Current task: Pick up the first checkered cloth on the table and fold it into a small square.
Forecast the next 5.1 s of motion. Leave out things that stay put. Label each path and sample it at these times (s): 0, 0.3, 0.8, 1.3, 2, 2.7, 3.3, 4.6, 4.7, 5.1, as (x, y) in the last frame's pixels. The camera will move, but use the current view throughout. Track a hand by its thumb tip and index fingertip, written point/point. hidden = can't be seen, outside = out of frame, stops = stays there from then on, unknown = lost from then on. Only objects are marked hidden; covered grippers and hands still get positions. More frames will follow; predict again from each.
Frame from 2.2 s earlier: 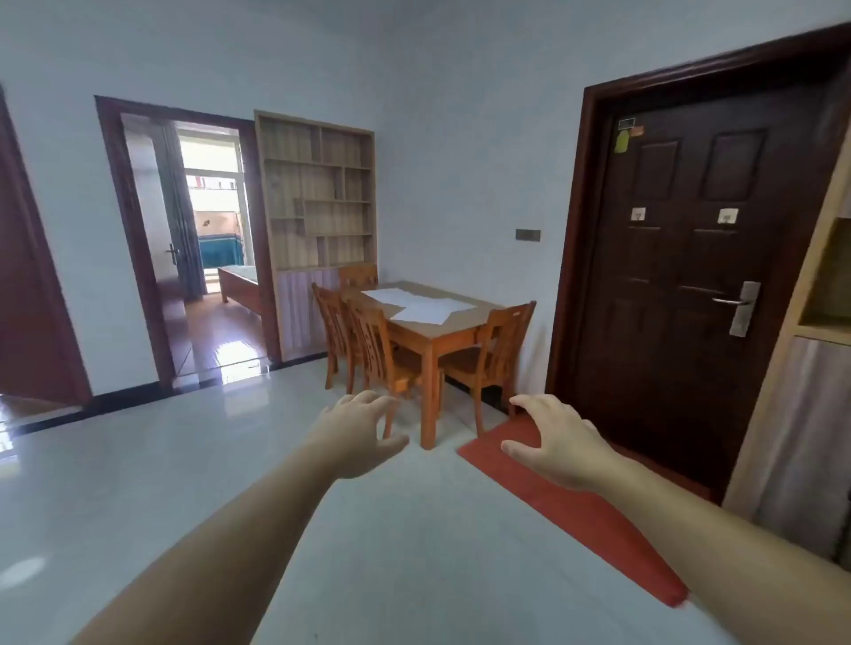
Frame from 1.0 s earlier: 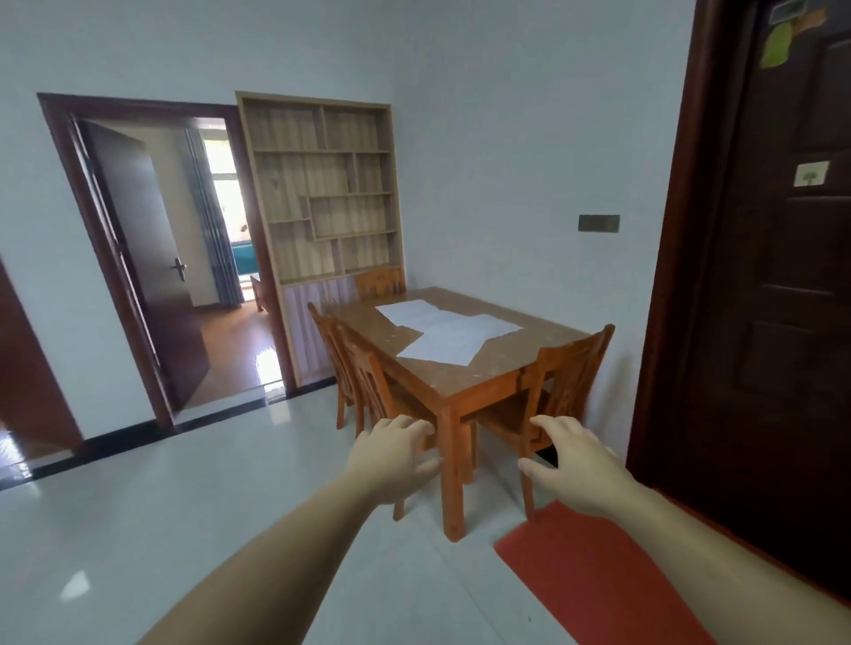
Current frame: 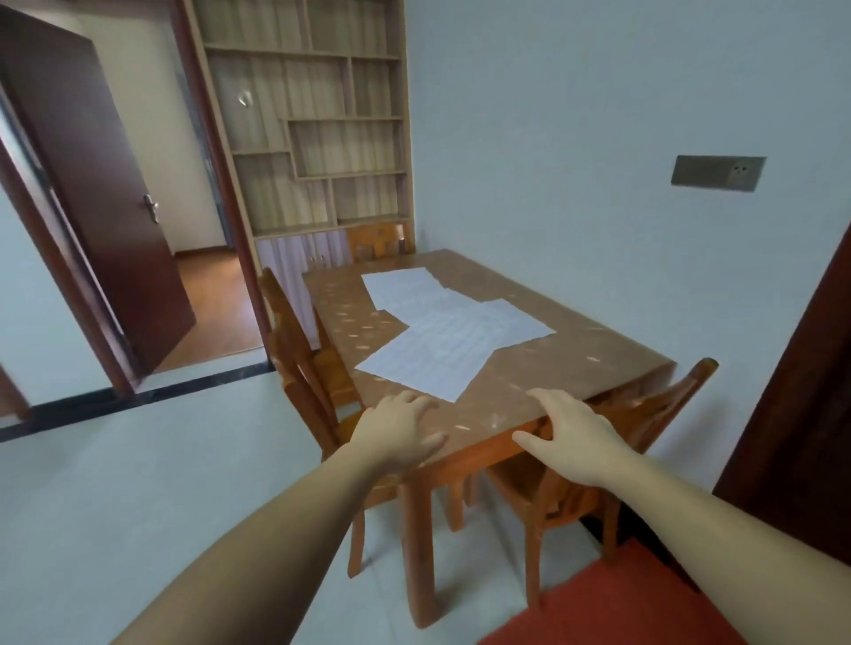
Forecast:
white checkered cloth: (432, 358) (432, 358) (432, 358) (432, 358) (442, 356) (472, 354) (471, 316) (521, 271) (518, 271) (528, 278)
left hand: (451, 430)/(439, 403) (459, 365)/(445, 350) (439, 335)/(429, 329) (423, 360)/(408, 352) (430, 371)/(416, 366) (443, 335)/(443, 338) (452, 263)/(454, 263) (502, 221)/(498, 224) (502, 220)/(495, 229) (526, 201)/(514, 197)
right hand: (511, 426)/(525, 383) (509, 358)/(515, 333) (477, 328)/(482, 314) (448, 364)/(456, 349) (451, 373)/(452, 373) (474, 343)/(474, 344) (474, 294)/(491, 292) (537, 217)/(538, 215) (537, 218)/(538, 216) (528, 222)/(530, 219)

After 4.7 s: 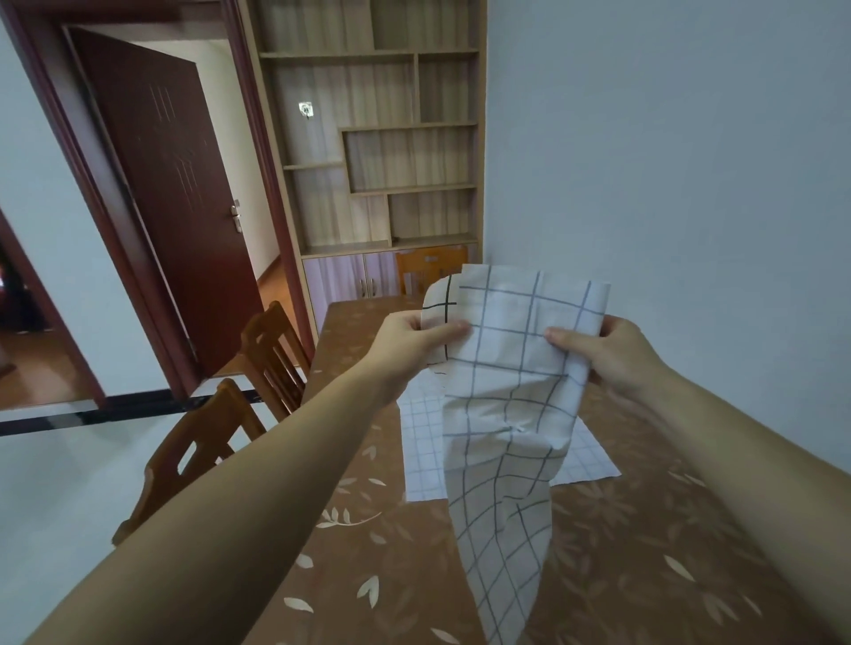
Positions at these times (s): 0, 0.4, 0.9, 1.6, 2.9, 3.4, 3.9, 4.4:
white checkered cloth: (508, 419) (519, 444) (508, 458) (485, 424) (512, 414) (514, 417) (519, 408) (524, 420)
left hand: (464, 328)/(457, 341) (506, 301)/(495, 283) (479, 303)/(478, 315) (461, 281)/(464, 300) (466, 309)/(477, 311) (454, 295)/(469, 311) (482, 303)/(480, 333) (487, 373)/(487, 376)
right hand: (545, 330)/(549, 325) (521, 340)/(526, 334) (544, 481)/(547, 454) (534, 468)/(544, 422) (562, 303)/(562, 306) (574, 270)/(562, 301) (593, 263)/(578, 296) (584, 309)/(566, 319)

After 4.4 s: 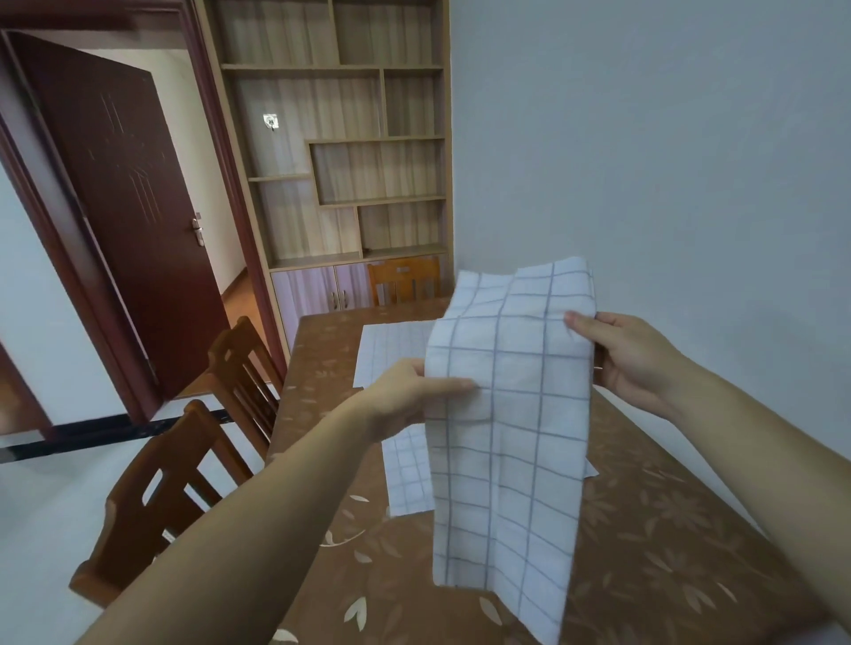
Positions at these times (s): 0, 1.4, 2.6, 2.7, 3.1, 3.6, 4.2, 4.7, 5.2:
white checkered cloth: (509, 426) (507, 437) (487, 439) (483, 437) (486, 411) (553, 427) (561, 434) (554, 429) (546, 438)
left hand: (473, 381)/(472, 384) (455, 375)/(456, 381) (472, 358)/(471, 359) (473, 353)/(468, 361) (449, 320)/(452, 331) (538, 400)/(531, 403) (558, 364)/(555, 377) (554, 349)/(550, 366) (542, 324)/(537, 362)
right hand: (563, 315)/(547, 325) (568, 375)/(557, 364) (522, 418)/(535, 434) (519, 410)/(530, 429) (553, 389)/(556, 397) (556, 372)/(553, 367) (565, 339)/(569, 359) (557, 326)/(555, 346) (550, 305)/(550, 326)

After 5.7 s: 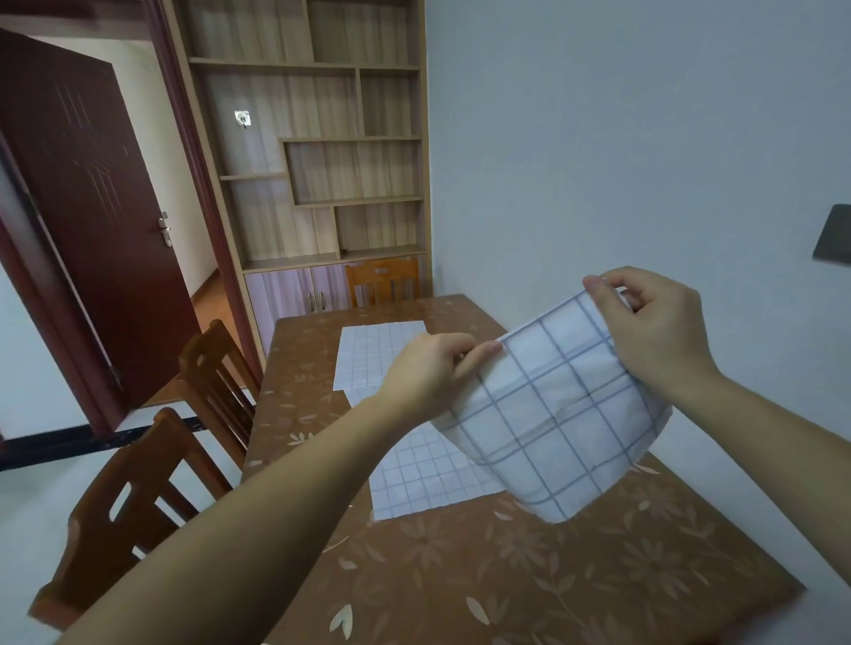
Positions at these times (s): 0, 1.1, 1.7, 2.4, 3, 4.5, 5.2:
white checkered cloth: (556, 406) (516, 438) (519, 446) (548, 426) (547, 390) (523, 421) (568, 437)
left hand: (494, 341)/(463, 377) (485, 324)/(447, 358) (554, 358)/(517, 378) (521, 328)/(477, 357) (506, 335)/(508, 337) (482, 343)/(492, 361) (533, 384)/(530, 380)
right hand: (593, 277)/(588, 298) (518, 332)/(535, 360) (521, 313)/(527, 334) (577, 288)/(585, 323) (634, 263)/(624, 312) (597, 399)/(577, 388) (553, 344)/(571, 382)

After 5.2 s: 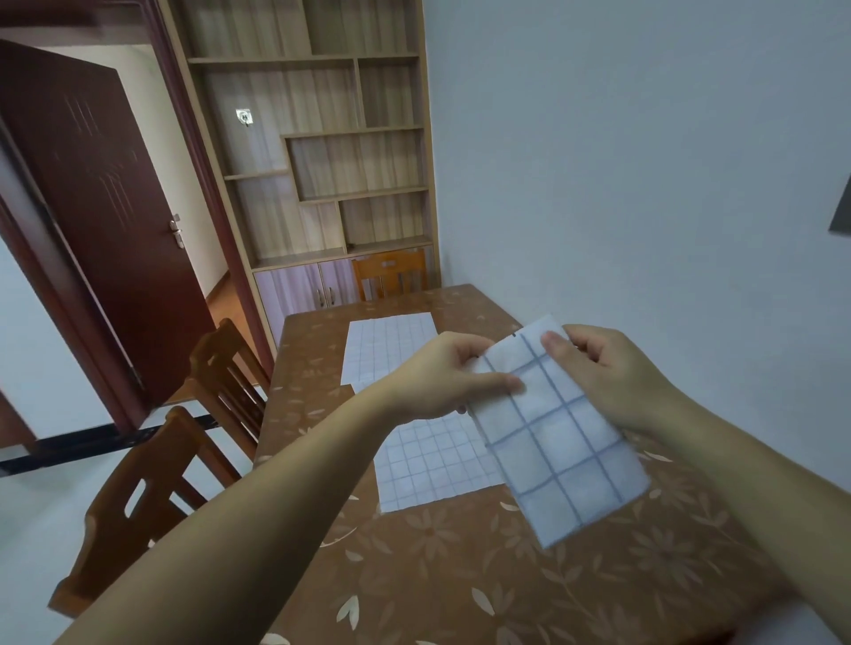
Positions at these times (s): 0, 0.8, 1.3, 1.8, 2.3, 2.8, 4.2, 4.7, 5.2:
white checkered cloth: (558, 428) (519, 352) (526, 339) (545, 320) (547, 321) (508, 352) (540, 406) (558, 437) (553, 424)
left hand: (522, 374)/(519, 370) (481, 311)/(499, 325) (514, 355)/(512, 359) (492, 338)/(496, 359) (501, 374)/(504, 376) (440, 317)/(456, 333) (487, 346)/(508, 375) (542, 353)/(537, 383) (523, 338)/(525, 372)
right hand: (541, 332)/(563, 371) (557, 347)/(605, 388) (537, 368)/(539, 387) (534, 371)/(544, 390) (580, 329)/(571, 360) (568, 364)/(559, 377) (592, 385)/(559, 396) (546, 376)/(589, 411) (544, 374)/(559, 408)

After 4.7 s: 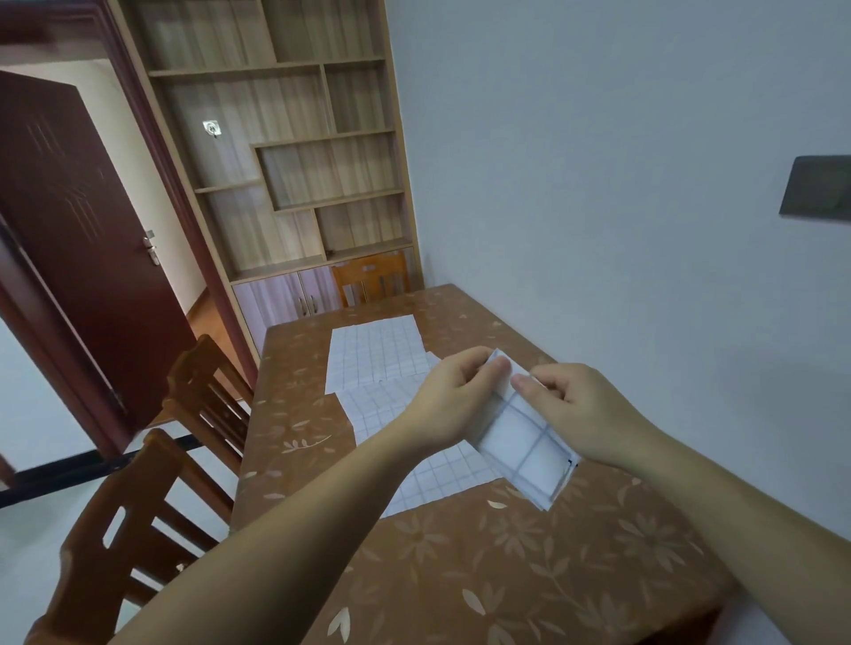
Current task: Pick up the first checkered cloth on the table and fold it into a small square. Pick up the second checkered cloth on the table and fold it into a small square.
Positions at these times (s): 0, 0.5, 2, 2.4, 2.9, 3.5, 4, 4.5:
white checkered cloth: (523, 436) (517, 424) (503, 590) (533, 506) (560, 592) stops
left hand: (505, 352)/(504, 383) (486, 338)/(491, 373) (467, 580)/(457, 595) (504, 526)/(522, 553) (491, 566)/(501, 583) (292, 543)/(306, 522) (253, 477)/(269, 458) (279, 446)/(296, 432)
right hand: (511, 375)/(553, 408) (507, 374)/(523, 406) (530, 600)/(527, 611) (568, 525)/(558, 528) (589, 587)/(593, 595) (363, 553)/(386, 526) (321, 487)/(345, 464) (336, 477)/(363, 462)

